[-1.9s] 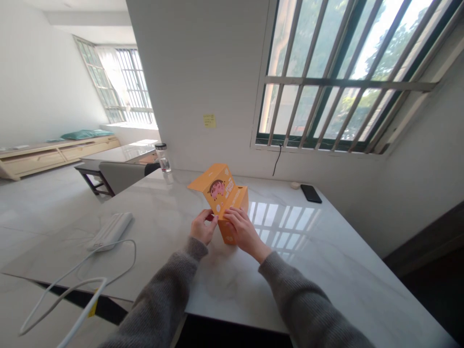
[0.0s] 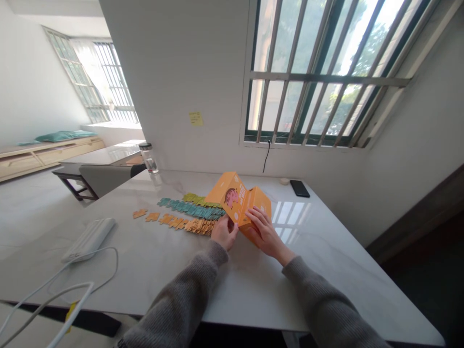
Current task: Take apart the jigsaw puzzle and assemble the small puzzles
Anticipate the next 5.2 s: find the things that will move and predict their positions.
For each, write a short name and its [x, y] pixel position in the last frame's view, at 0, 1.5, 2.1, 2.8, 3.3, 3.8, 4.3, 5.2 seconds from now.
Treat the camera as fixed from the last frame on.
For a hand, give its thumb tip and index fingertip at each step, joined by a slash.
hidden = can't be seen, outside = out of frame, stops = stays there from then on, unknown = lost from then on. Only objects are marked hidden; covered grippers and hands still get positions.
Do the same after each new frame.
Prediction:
orange puzzle box: [244, 207] [267, 219] [271, 221] [278, 219] [265, 230] stops
pile of orange puzzle pieces: [187, 224] [196, 226] stops
pile of yellow-green puzzle pieces: [199, 200] [210, 202] stops
left hand: [236, 224]/[235, 222] [254, 253]/[265, 248] [253, 247]/[256, 233] [252, 241]/[253, 227] [245, 228]/[234, 210] [247, 235]/[254, 217] [245, 229]/[253, 214] [246, 234]/[255, 216]
right hand: [251, 228]/[245, 214] [272, 233]/[265, 221] [267, 241]/[265, 236] [284, 233]/[287, 224] [296, 229]/[282, 224] [273, 230]/[272, 222] [268, 218]/[266, 214] [271, 230]/[263, 220]

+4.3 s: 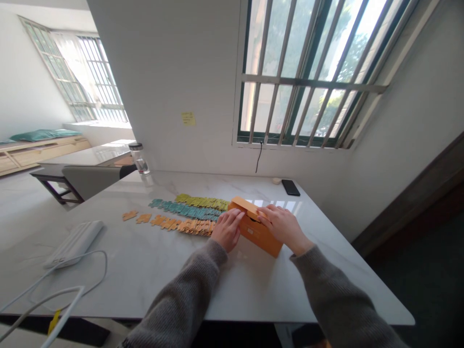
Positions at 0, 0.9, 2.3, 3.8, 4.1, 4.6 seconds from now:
orange puzzle box: [256, 227] [255, 226] [263, 216] [254, 213] [267, 223] [268, 223]
left hand: [238, 227]/[246, 212] [239, 232]/[247, 214] [249, 238]/[251, 220] [248, 224]/[250, 218] [250, 227]/[253, 223] [252, 235]/[250, 226]
right hand: [260, 216]/[258, 212] [263, 227]/[255, 217] [266, 238]/[258, 223] [258, 235]/[253, 225] [259, 239]/[252, 235] [266, 247]/[260, 240]

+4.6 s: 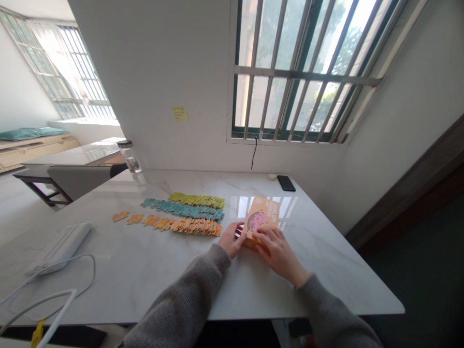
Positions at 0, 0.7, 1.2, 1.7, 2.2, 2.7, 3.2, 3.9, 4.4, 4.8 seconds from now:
orange puzzle box: [262, 220] [280, 212] [308, 206] stops
left hand: [247, 233]/[245, 224] [249, 241]/[252, 235] [250, 242]/[253, 236] [250, 242]/[252, 235] [207, 226]/[212, 223] [138, 214]/[129, 211] [153, 222]/[156, 216] [154, 226]/[155, 220] [151, 220]/[151, 214] [160, 231]/[159, 224]
right hand: [260, 245]/[254, 238] [269, 230]/[267, 226] [304, 220]/[298, 215] [292, 216]/[287, 209] [230, 235]/[223, 224] [222, 240]/[213, 229] [222, 240]/[213, 228] [223, 238]/[214, 228] [224, 238]/[215, 227] [220, 241]/[212, 230]

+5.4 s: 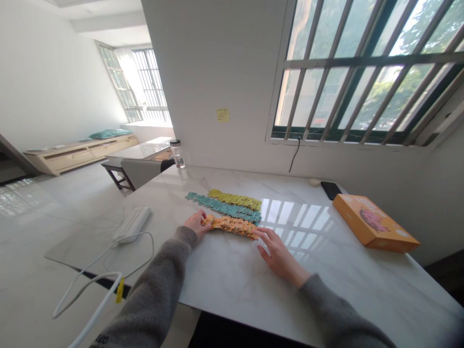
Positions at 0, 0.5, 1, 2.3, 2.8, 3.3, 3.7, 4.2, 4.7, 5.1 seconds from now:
pile of orange puzzle pieces: [231, 226] [236, 227] [234, 226] [234, 225] [230, 224] [227, 224] [240, 227] [264, 233] [266, 235] [257, 230]
left hand: [209, 224]/[206, 220] [214, 230]/[221, 218] [206, 219]/[214, 212] [209, 224]/[220, 216] [212, 229]/[222, 211] [208, 225]/[210, 214] [229, 225]/[229, 215] [257, 235]/[258, 223] [267, 248]/[259, 222] [245, 232]/[246, 218]
right hand: [262, 246]/[253, 234] [262, 246]/[253, 233] [262, 247]/[253, 234] [257, 246]/[246, 235] [224, 232]/[217, 225] [246, 229]/[240, 219] [251, 244]/[244, 226] [264, 238]/[263, 223] [265, 234]/[261, 221] [260, 238]/[256, 222]

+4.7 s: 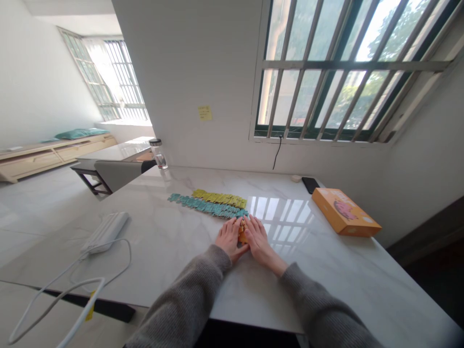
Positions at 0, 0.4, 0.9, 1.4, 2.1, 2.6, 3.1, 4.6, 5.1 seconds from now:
pile of orange puzzle pieces: [243, 231] [235, 227] [228, 219] [228, 219] [228, 219] [228, 219] [239, 216] [241, 220] [247, 221]
pile of teal puzzle pieces: [210, 207] [210, 207] [214, 208] [223, 210] [241, 209] [236, 208] stops
pile of yellow-green puzzle pieces: [220, 198] [220, 198] [220, 198] [224, 199] [236, 197] stops
left hand: [250, 244]/[242, 219] [229, 231]/[230, 217] [189, 200]/[184, 195] [205, 199]/[204, 196] [228, 201]/[224, 199] [220, 195]/[220, 193] [233, 230]/[229, 205] [229, 238]/[228, 220] [217, 228]/[225, 221]
right hand: [248, 230]/[244, 218] [244, 235]/[240, 220] [244, 231]/[243, 215] [242, 230]/[240, 215] [252, 223]/[251, 210] [245, 240]/[247, 213] [248, 232]/[251, 206] [262, 231]/[254, 223] [259, 234]/[251, 226]

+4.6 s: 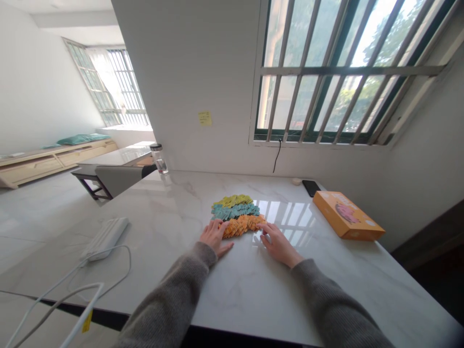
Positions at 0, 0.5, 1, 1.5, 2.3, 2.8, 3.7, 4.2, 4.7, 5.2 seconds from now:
small stack of blue-green picture puzzle pieces: hidden hidden [221, 224] [244, 241] [252, 260] stops
small stack of dark picture puzzle pieces: hidden hidden hidden hidden [229, 233] [231, 230] [248, 235] [246, 236] [255, 231] [251, 237]
left hand: [230, 243]/[229, 224] [218, 234]/[226, 226] [220, 227]/[225, 221] [242, 246]/[248, 235] [233, 235]/[231, 222] [234, 235]/[238, 221] [246, 240]/[249, 230] [239, 223]/[241, 219] [246, 234]/[244, 227] [247, 233]/[249, 231]
right hand: [264, 236]/[256, 227] [261, 239]/[253, 230] [260, 239]/[252, 229] [254, 242]/[249, 238] [252, 250]/[259, 261] [255, 249]/[253, 246] [252, 238]/[251, 235] [249, 235]/[249, 234] [261, 230]/[261, 229] [255, 235]/[252, 227]

